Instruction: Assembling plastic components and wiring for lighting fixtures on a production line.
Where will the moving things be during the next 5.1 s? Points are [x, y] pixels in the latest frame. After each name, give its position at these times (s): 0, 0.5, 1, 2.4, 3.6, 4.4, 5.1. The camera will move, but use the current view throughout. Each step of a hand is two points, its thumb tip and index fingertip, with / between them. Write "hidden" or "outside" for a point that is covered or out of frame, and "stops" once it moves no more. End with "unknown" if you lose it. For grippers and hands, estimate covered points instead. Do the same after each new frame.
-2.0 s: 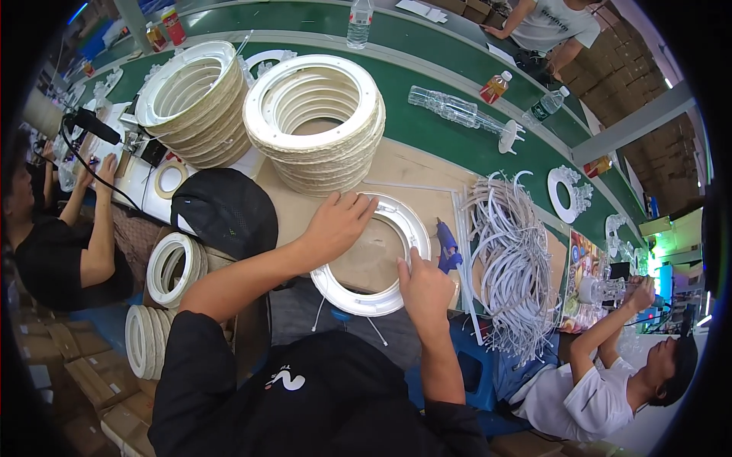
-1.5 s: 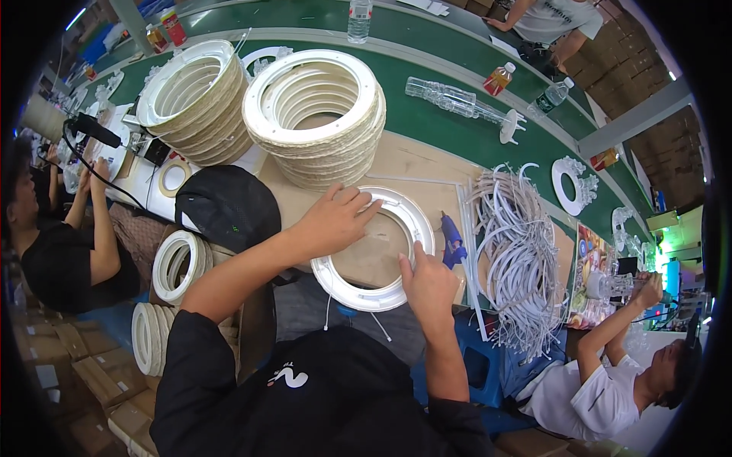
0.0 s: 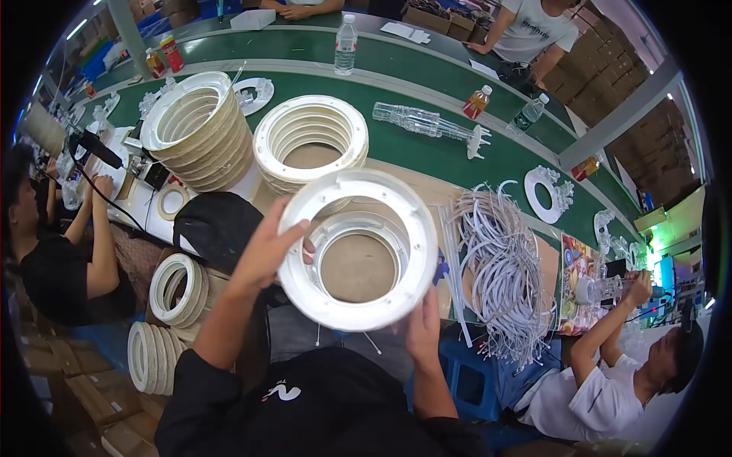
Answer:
white plastic ring housing: [358, 249] [363, 263] [349, 303] [354, 263] [361, 261] stops
white LED strip pair with wires: hidden hidden hidden hidden [517, 240] [545, 219] [556, 208]
left hand: [305, 222]/[304, 202] [319, 264]/[310, 232] [307, 277]/[327, 237] [286, 242]/[302, 231] [361, 255]/[367, 250] [456, 263]/[462, 253] [468, 233]/[476, 223]
right hand: [405, 296]/[419, 269] [411, 296]/[421, 274] [429, 305]/[428, 281] [393, 291]/[403, 271] [527, 244]/[529, 237] [566, 225]/[565, 219] [615, 245]/[624, 233]

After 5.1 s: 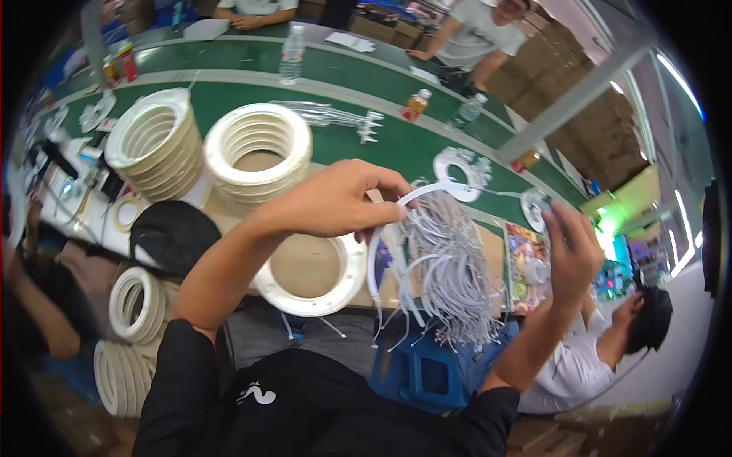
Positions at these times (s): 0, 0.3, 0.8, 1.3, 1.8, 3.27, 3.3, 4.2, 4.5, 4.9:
white plastic ring housing: [257, 144] [257, 144] [257, 144] [257, 144] [257, 144] [257, 144] [257, 144] [257, 145] [260, 134] [264, 98]
white LED strip pair with wires: [486, 191] [350, 240] [320, 224] [326, 224] [324, 222] [333, 226] stops
white LED strip pair with wires: hidden hidden hidden hidden hidden [465, 247] [465, 247] [507, 182] [499, 185] [509, 187]
left hand: [403, 216]/[411, 209] [275, 248]/[281, 232] [255, 243]/[257, 234] [270, 244]/[274, 233] [276, 242]/[277, 230] [314, 245]/[323, 226] [318, 247]/[326, 228] [263, 194]/[262, 173] [264, 171]/[269, 146] [207, 105]/[201, 78]
right hand: [550, 218]/[557, 207] [420, 302]/[419, 282] [360, 266]/[363, 264] [355, 253]/[359, 255] [349, 258]/[354, 248] [476, 247]/[481, 249] [469, 249]/[474, 252] [510, 192]/[510, 190] [506, 194]/[507, 188] [529, 201]/[529, 193]

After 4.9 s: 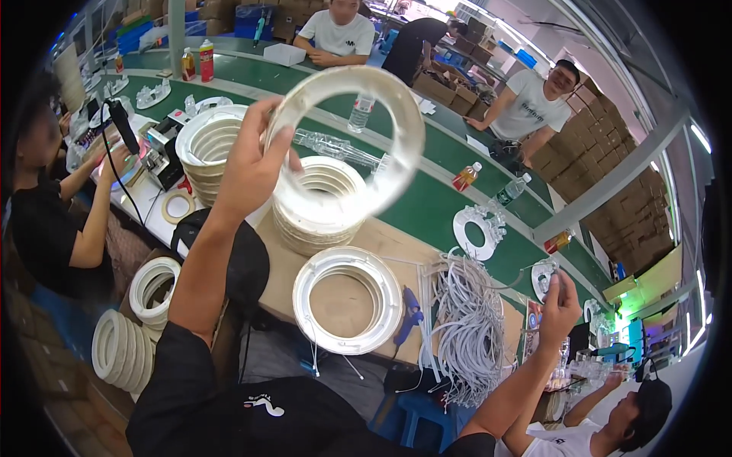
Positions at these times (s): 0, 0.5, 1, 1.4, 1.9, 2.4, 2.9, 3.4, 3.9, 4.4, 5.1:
white plastic ring housing: [344, 146] [350, 295] stops
white LED strip pair with wires: [538, 264] [537, 258] [531, 250] [497, 229] [431, 215] [411, 268] [365, 274] [366, 267] [375, 264] stops
left hand: [291, 137]/[290, 109] [315, 258]/[316, 252] [304, 263]/[310, 247] [300, 277]/[304, 244] [453, 276]/[442, 262] [382, 279]/[393, 294] [299, 258]/[302, 250] [297, 253]/[299, 245] [323, 260]/[320, 257] [329, 263]/[325, 259] [334, 259]/[334, 253]
right hand: [554, 278]/[555, 271] [558, 278]/[561, 268] [558, 268]/[560, 253] [517, 247]/[517, 234] [406, 284]/[440, 222] [360, 327]/[394, 275] [428, 303]/[438, 297] [425, 303]/[427, 296] [398, 306]/[405, 310] [389, 322]/[394, 318] [387, 306]/[392, 308]

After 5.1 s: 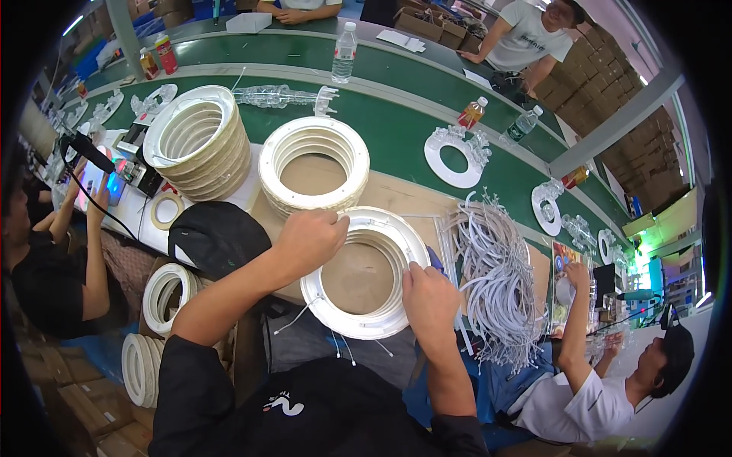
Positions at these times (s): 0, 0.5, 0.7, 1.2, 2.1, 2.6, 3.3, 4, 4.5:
white plastic ring housing: [313, 162] [313, 162] [313, 162] [318, 161] [374, 218] [375, 245] [367, 269] stops
left hand: [342, 232]/[341, 224] [341, 246]/[356, 218] [349, 256]/[368, 216] [337, 209]/[342, 180] [299, 166]/[301, 147] [327, 229]/[324, 194] [315, 264]/[318, 227] [281, 218]/[291, 202] [309, 233]/[323, 213]
right hand: [408, 273]/[414, 275] [403, 274]/[412, 271] [402, 274]/[415, 274] [539, 303]/[536, 300] [472, 271]/[469, 243] [441, 241]/[433, 222] [416, 266]/[421, 249] [535, 264]/[538, 258] [485, 261]/[496, 257]

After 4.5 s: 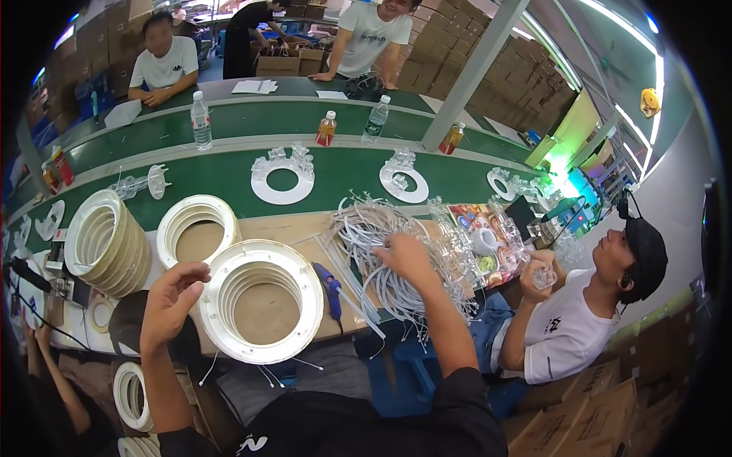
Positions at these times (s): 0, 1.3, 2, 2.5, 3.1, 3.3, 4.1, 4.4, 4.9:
white LED strip pair with wires: [376, 251] [399, 148] [292, 187] [252, 204] [248, 197] [256, 192] [258, 238] [259, 234] [255, 240]
left hand: [197, 288]/[202, 269] [288, 239]/[293, 211] [219, 219]/[224, 211] [253, 222]/[265, 219] [217, 242]/[241, 244] [186, 264]/[206, 257] [195, 278]/[192, 270] [201, 269]/[198, 265] [207, 279]/[205, 278]
right hand: [378, 252]/[388, 245] [415, 145]/[400, 151] [376, 179]/[377, 167] [281, 228]/[280, 199] [300, 226]/[301, 201] [315, 214]/[318, 192] [320, 245]/[322, 237] [318, 245]/[322, 235] [304, 272]/[308, 263]

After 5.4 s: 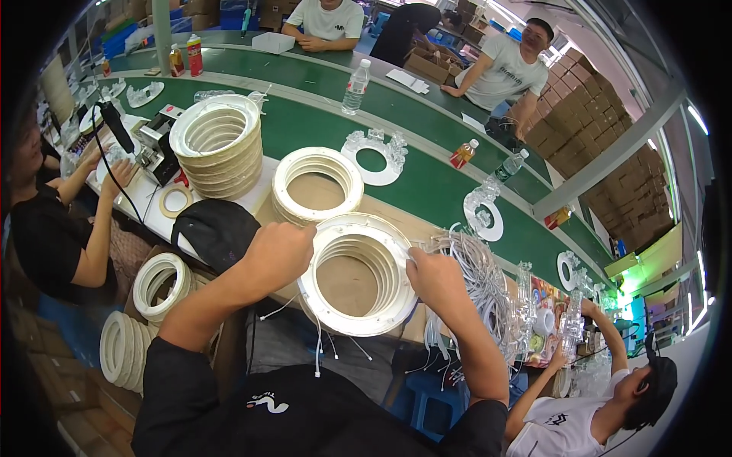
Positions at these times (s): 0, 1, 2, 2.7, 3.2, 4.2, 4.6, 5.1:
white LED strip pair with wires: [380, 219] [441, 249] hidden [549, 255] [528, 250] [465, 213] [394, 225] [380, 232]
left hand: [308, 243]/[304, 240] [351, 240]/[363, 218] [312, 248]/[296, 220] [325, 231]/[343, 211] [350, 225]/[372, 215] [361, 249]/[363, 219] [302, 224]/[311, 204] [303, 248]/[308, 234]
right hand: [409, 263]/[414, 259] [489, 302]/[498, 286] [596, 319]/[604, 314] [550, 302]/[563, 291] [531, 292]/[545, 279] [512, 260]/[524, 243] [439, 263]/[441, 251] [413, 270]/[416, 259]

